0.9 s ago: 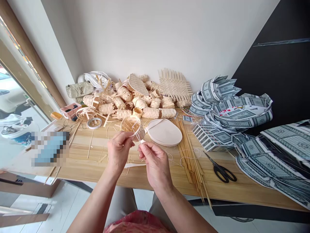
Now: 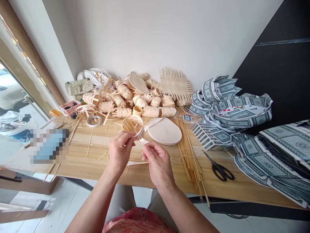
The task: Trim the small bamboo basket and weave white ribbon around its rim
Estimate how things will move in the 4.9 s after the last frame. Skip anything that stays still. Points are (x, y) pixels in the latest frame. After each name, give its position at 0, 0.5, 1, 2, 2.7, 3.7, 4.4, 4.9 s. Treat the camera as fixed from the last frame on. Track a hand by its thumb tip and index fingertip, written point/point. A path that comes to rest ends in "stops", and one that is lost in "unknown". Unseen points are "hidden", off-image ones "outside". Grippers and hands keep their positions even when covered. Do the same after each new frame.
small woven bamboo basket: (132, 126) (137, 132) (147, 151) (154, 159) (154, 159) (154, 154) stops
needle with white thread: (142, 141) (143, 141) (143, 141) (170, 173) (169, 173) (166, 162) (168, 163) (168, 164)
left hand: (134, 137)/(137, 137) (137, 138)/(137, 139) (145, 142)/(143, 144) (147, 142)/(145, 144) (146, 142)/(143, 144) (148, 137)/(147, 134) (148, 138)/(146, 137) (149, 138)/(147, 137)
right hand: (143, 144)/(144, 151) (149, 144)/(142, 142) (145, 139)/(144, 145) (145, 142)/(143, 147) (147, 140)/(138, 143) (147, 128)/(144, 133) stops

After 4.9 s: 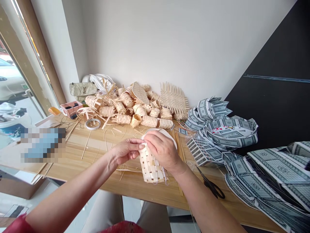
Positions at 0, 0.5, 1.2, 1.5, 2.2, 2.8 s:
small woven bamboo basket: (152, 165) (152, 165) (148, 160) (145, 159) (143, 152) (141, 155)
needle with white thread: (164, 175) (164, 174) (160, 172) (156, 171) (149, 164) (146, 174)
left hand: (147, 147)/(145, 146) (147, 147)/(145, 146) (146, 145)/(144, 143) (145, 145)/(144, 142) stops
right hand: (148, 137)/(144, 142) (148, 138)/(144, 144) (148, 139)/(146, 145) (147, 139)/(145, 145) (149, 141)/(146, 140) (144, 143)/(140, 146)

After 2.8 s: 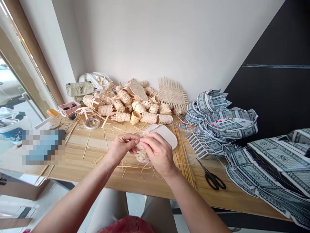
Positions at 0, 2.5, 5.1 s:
small woven bamboo basket: (141, 151) (133, 113) (140, 126)
white ribbon: (130, 166) (152, 155) (151, 162)
needle with white thread: (147, 170) (148, 176) (173, 200)
left hand: (143, 140)/(142, 141) (132, 125)/(139, 122) (135, 142)/(143, 139)
right hand: (143, 139)/(140, 143) (209, 188)/(205, 183) (206, 181)/(195, 173)

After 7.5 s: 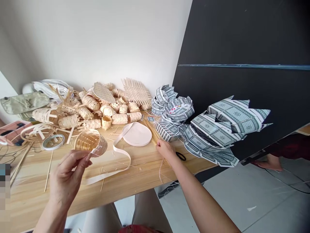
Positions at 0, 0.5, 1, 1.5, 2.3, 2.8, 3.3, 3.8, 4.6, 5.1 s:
small woven bamboo basket: (90, 143) (74, 139) (113, 150) (110, 146) (117, 154) (123, 154) (129, 155) (128, 161) (130, 163) (131, 161)
white ribbon: (124, 165) (115, 172) (116, 176) (108, 175) (108, 176) (86, 176) (117, 160) (118, 164) (122, 165) (110, 173)
needle with white thread: (160, 162) (151, 163) (138, 166) (116, 170) (131, 167) (130, 177) (135, 174) (137, 177) (137, 179) (134, 181)
left hand: (89, 157)/(90, 155) (75, 147)/(75, 147) (110, 154)/(109, 156) (110, 157)/(113, 157) (117, 156)/(116, 158) (125, 164)/(122, 163) (116, 162)/(115, 155) (117, 160)/(117, 159) (122, 161)/(123, 164) (125, 164)/(125, 164)

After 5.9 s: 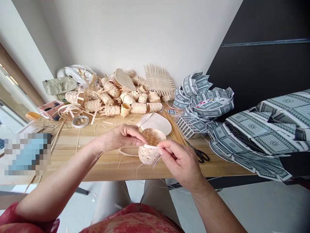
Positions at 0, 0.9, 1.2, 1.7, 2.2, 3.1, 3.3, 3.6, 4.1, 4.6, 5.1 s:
small woven bamboo basket: (151, 146) (147, 151) (144, 148) (140, 147) (140, 142) (142, 141) (142, 141) (143, 140) (143, 139) (136, 128) (142, 134)
white ribbon: (127, 154) (147, 143) (128, 155) (128, 155) (129, 154) (131, 153) (129, 153) (129, 153) (130, 153) (137, 154) (122, 140)
needle with white thread: (155, 164) (156, 164) (155, 162) (151, 162) (150, 159) (146, 152) (155, 134) (149, 139) (146, 137) (145, 138) (151, 152)
left hand: (147, 145)/(149, 147) (142, 146)/(145, 146) (145, 143)/(139, 147) (144, 139)/(144, 139) (145, 141)/(141, 144) (143, 137)/(141, 136) (141, 134)/(138, 134) (140, 133)/(137, 135) (141, 134)/(138, 136) (139, 135)/(139, 137) (144, 144)/(146, 146)
right hand: (161, 147)/(159, 153) (157, 144)/(157, 150) (153, 142)/(152, 147) (149, 141)/(148, 146) (149, 141)/(146, 143) (148, 135)/(146, 136) (159, 134)/(152, 129) (155, 140)/(147, 140) (154, 142)/(143, 140) (154, 143)/(143, 138) (154, 148)/(151, 155)

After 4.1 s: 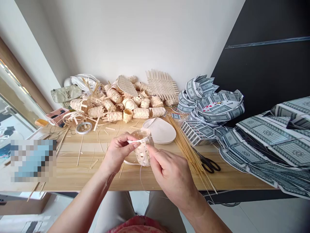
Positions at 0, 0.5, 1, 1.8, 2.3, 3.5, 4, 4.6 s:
small woven bamboo basket: (143, 148) (136, 136) (142, 142) (135, 136) (126, 120) (79, 96) (131, 140) (131, 142)
white ribbon: (130, 163) (137, 164) (122, 148) (143, 161) (144, 162) (131, 169) (120, 177) (118, 145)
needle with white thread: (146, 146) (145, 147) (152, 162) (149, 170) (147, 178) (145, 170) (123, 204) (130, 183)
left hand: (141, 143)/(138, 144) (139, 143)/(139, 145) (144, 153)/(147, 155) (134, 150)/(139, 149) (129, 135)/(131, 134) (93, 109)/(87, 106) (131, 153)/(132, 156) (132, 157)/(140, 157)
right hand: (154, 152)/(143, 149) (155, 152)/(144, 146) (155, 157)/(152, 165) (156, 158)/(152, 156) (147, 224)/(136, 207) outside unknown

